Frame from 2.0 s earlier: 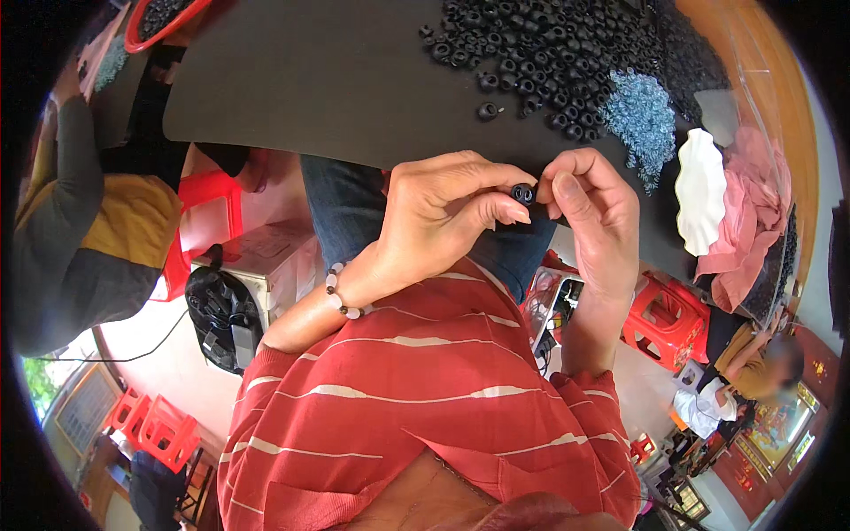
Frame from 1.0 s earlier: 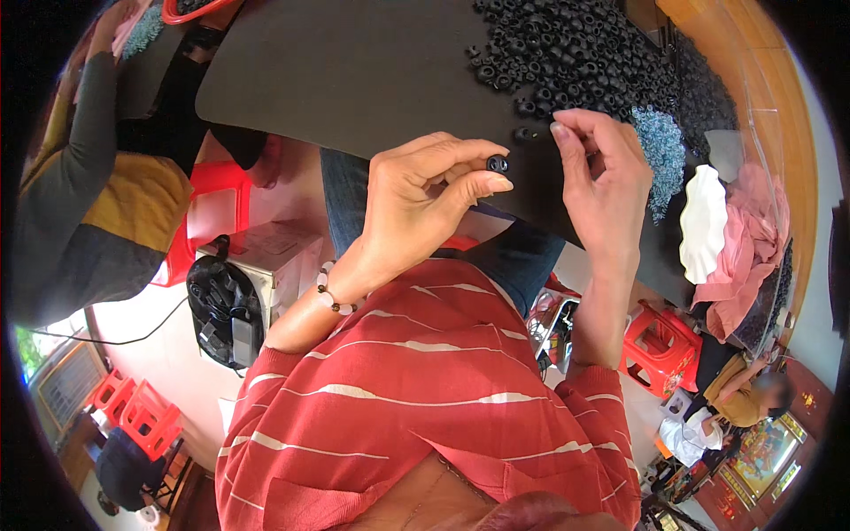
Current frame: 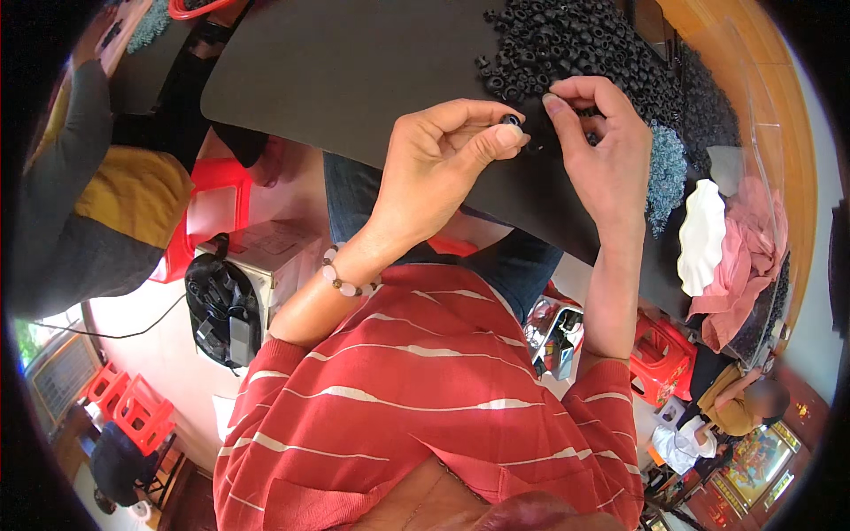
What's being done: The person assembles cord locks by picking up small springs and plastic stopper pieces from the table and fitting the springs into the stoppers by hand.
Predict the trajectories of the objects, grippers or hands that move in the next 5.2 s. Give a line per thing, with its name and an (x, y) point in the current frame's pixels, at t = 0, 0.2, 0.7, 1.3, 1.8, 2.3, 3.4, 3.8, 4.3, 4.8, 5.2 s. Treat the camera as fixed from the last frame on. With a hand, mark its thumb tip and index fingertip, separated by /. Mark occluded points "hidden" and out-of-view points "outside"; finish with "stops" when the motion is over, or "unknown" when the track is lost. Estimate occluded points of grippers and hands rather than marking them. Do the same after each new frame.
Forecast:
black plastic cord lock body: (510, 122) (517, 104) (520, 93) (522, 101) (522, 99) (528, 105) (524, 97) (536, 108) (535, 105) (534, 105) (533, 146)
small black plastic plunger: hidden hidden hidden hidden (538, 116) hidden hidden hidden (606, 147) (607, 163) (611, 187)
left hand: (509, 131)/(516, 116) (520, 113)/(525, 101) (524, 104)/(525, 88) (522, 109)/(521, 91) (525, 108)/(525, 89) (528, 115)/(529, 97) (528, 110)/(528, 91) (539, 121)/(535, 104) (540, 118)/(531, 99) (542, 119)/(533, 101) (537, 164)/(538, 137)
right hand: (555, 102)/(560, 91) (540, 115)/(544, 105) (533, 122)/(542, 112) (540, 127)/(549, 122) (546, 128)/(552, 121) (541, 135)/(554, 127) (563, 142)/(573, 134) (595, 142)/(601, 144) (616, 149)/(604, 139) (617, 166)/(603, 147) (621, 186)/(606, 169)

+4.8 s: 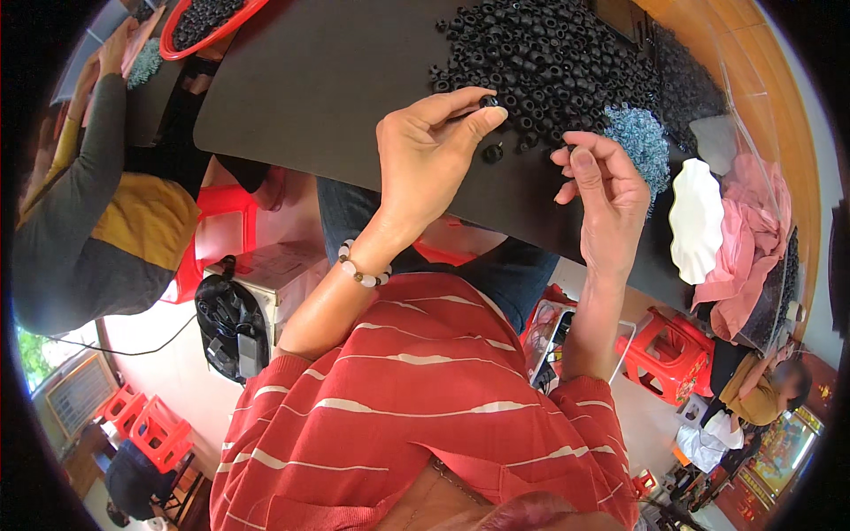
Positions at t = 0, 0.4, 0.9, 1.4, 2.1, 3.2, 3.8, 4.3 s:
black plastic cord lock body: (489, 102) (487, 142) (513, 199) (519, 208) (520, 228) (516, 230) (511, 223) (508, 217)
small black plastic plunger: (571, 149) (578, 172) (560, 194) (553, 203) (532, 228) (527, 231) (523, 225) (519, 227)
left hand: (496, 114)/(488, 99) (493, 158)/(492, 132) (510, 219)/(515, 189) (515, 224)/(520, 195) (503, 232)/(524, 212) (505, 239)/(516, 218) (502, 237)/(509, 212) (503, 227)/(508, 202)
right hand: (581, 150)/(568, 134) (587, 170)/(572, 155) (572, 195)/(558, 177) (566, 206)/(554, 193) (544, 220)/(541, 227) (541, 221)/(536, 233) (532, 223)/(526, 213) (523, 233)/(527, 217)

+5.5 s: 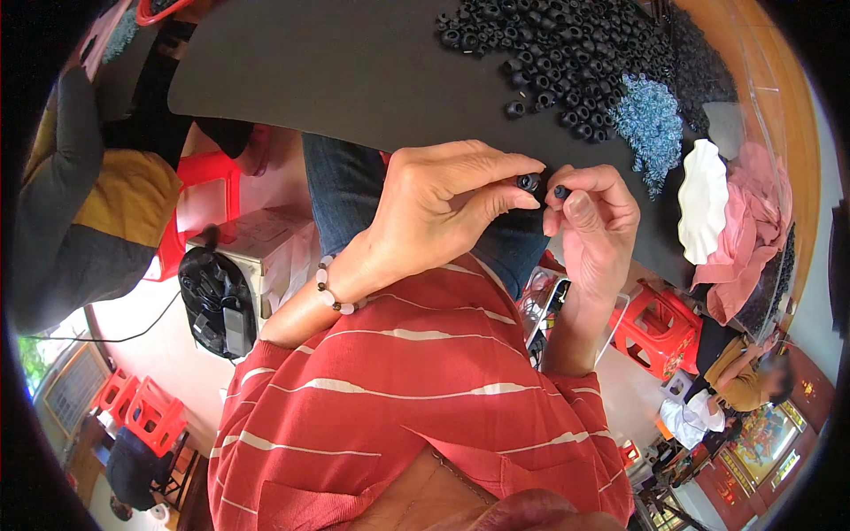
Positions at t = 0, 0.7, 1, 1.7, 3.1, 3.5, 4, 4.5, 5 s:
black plastic cord lock body: (527, 182) (534, 196) (534, 195) (528, 191) (537, 205) (538, 209) (553, 231) (551, 207) (549, 184)
small black plastic plunger: (560, 192) (549, 199) (549, 195) (541, 194) (561, 209) (550, 210) (565, 234) (561, 209) (556, 185)
left hand: (519, 198)/(531, 168) (521, 204)/(540, 182) (516, 198)/(539, 180) (501, 187)/(529, 176) (526, 215)/(540, 194) (517, 208)/(541, 191) (522, 229)/(566, 210) (511, 234)/(560, 220) (536, 193)/(552, 169)
right hand: (571, 198)/(565, 185) (566, 191)/(555, 196) (569, 183)/(554, 185) (557, 183)/(544, 198) (582, 205)/(564, 208) (567, 207)/(555, 212) (585, 226)/(541, 219) (580, 227)/(526, 219) (570, 179)/(552, 177)

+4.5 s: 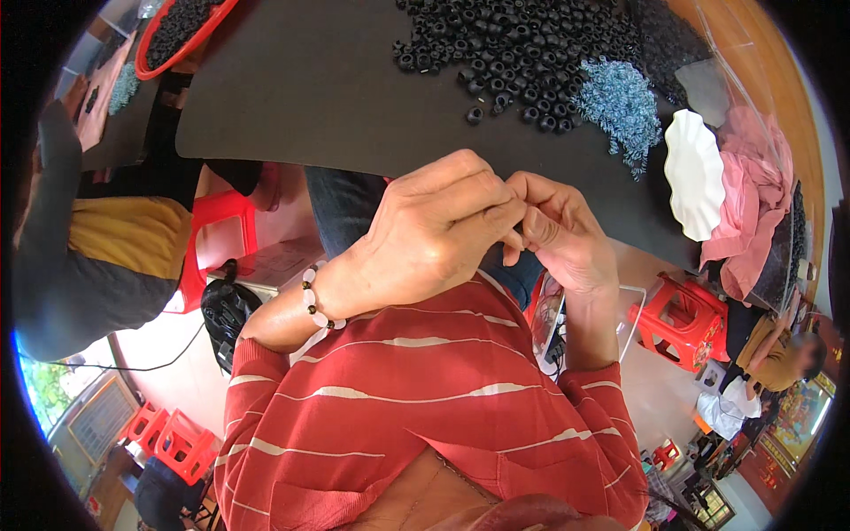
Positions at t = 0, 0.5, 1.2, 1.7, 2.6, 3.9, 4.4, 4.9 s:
black plastic cord lock body: (517, 200) (513, 179) (721, 19) hidden hidden hidden hidden hidden
small black plastic plunger: (526, 201) (520, 180) (721, 19) hidden hidden hidden hidden hidden
left hand: (485, 234)/(524, 211) (504, 190)/(511, 165) (462, 135)/(462, 130) (464, 139)/(468, 128) (486, 132)/(485, 121) (500, 164)/(503, 143) (500, 161)/(503, 141) (505, 163)/(510, 141)
right hand: (540, 213)/(496, 217) (530, 171)/(518, 173) (729, 35)/(734, 31) (558, 93)/(557, 73) (547, 92)/(555, 82) (593, 136)/(596, 126) (592, 136)/(597, 128) (609, 126)/(608, 122)

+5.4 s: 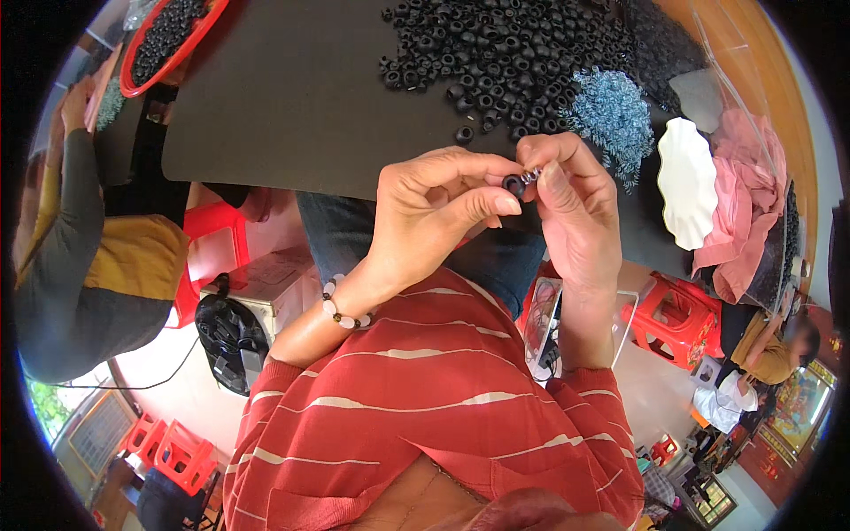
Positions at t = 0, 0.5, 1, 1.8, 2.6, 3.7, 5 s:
black plastic cord lock body: (513, 186) (507, 183) (495, 173) (492, 179) (492, 181) (479, 201) (459, 172)
small bluish metal spring: (530, 177) (518, 177) (522, 169) (514, 170) (501, 179) hidden (461, 172)
left hand: (512, 200)/(513, 170) (504, 198)/(505, 165) (462, 148)/(504, 159) (469, 163)/(502, 157) (463, 151)/(502, 183) (463, 207)/(476, 181) (444, 174)/(461, 156)
right hand: (549, 170)/(533, 162) (531, 174)/(520, 165) (537, 167)/(528, 156) (531, 167)/(521, 161) (518, 177)/(512, 169) (475, 218)/(493, 197) (523, 134)/(522, 116)

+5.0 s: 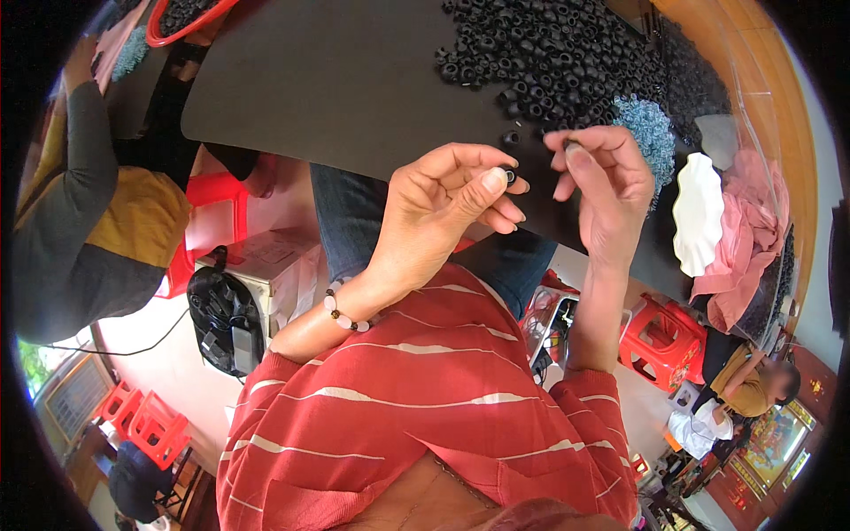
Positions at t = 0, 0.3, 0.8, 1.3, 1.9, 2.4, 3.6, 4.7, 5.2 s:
black plastic cord lock body: (507, 175) (516, 184) (528, 199) (527, 214) (528, 227) (526, 225) (531, 241) (559, 189) hidden
small bluish metal spring: (510, 175) (519, 184) (529, 199) hidden hidden hidden hidden hidden hidden
small black plastic plunger: (570, 145) (561, 178) (547, 208) (541, 217) (543, 229) (541, 226) (544, 241) (561, 189) hidden
left hand: (496, 175)/(509, 160) (511, 187)/(521, 169) (525, 207)/(531, 182) (521, 227)/(524, 197) (521, 240)/(529, 210) (517, 231)/(530, 205) (510, 244)/(530, 221) (537, 211)/(541, 187) (502, 168)/(494, 177)
right hand: (569, 149)/(570, 132) (575, 182)/(556, 158) (564, 203)/(554, 201) (556, 208)/(545, 214) (557, 210)/(526, 223) (563, 209)/(527, 225) (569, 227)/(518, 231) (575, 185)/(568, 186) (746, 103)/(751, 97)

